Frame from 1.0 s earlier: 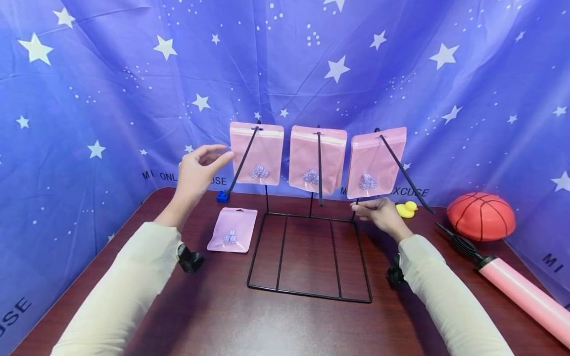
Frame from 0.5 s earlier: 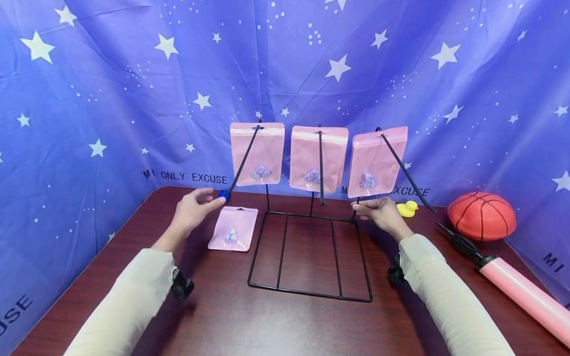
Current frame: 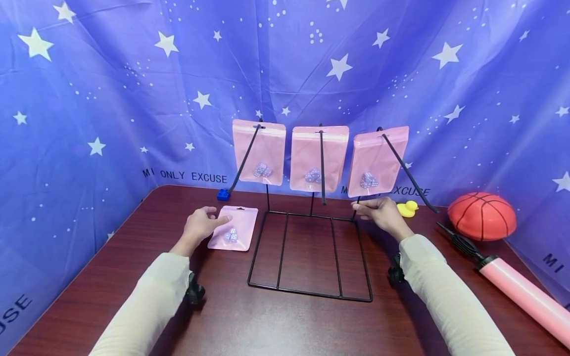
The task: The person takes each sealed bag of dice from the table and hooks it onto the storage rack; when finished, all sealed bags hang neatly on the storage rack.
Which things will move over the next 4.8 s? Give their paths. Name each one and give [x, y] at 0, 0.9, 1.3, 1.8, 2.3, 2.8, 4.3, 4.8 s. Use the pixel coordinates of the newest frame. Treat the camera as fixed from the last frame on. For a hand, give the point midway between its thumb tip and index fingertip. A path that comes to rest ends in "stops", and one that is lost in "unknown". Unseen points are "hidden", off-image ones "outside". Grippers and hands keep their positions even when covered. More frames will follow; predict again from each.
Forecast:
pink sealed bag of dice: [233, 228] [235, 229] [234, 227] [228, 225] [207, 217] [197, 216] [233, 215] [241, 201]
left hand: [224, 215] [230, 221] [227, 216] [225, 214] [206, 205] [192, 205] [226, 205] [234, 190]

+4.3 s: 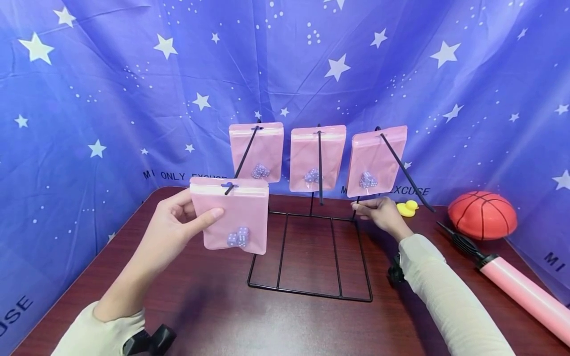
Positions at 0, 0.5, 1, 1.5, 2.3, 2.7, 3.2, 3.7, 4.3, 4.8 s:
pink sealed bag of dice: [232, 216] [239, 202] [246, 185] [247, 178] [250, 166] [253, 161] [254, 157] [257, 155] stops
left hand: [225, 206] [233, 191] [239, 180] [240, 172] [241, 162] [242, 155] [241, 147] [244, 144] stops

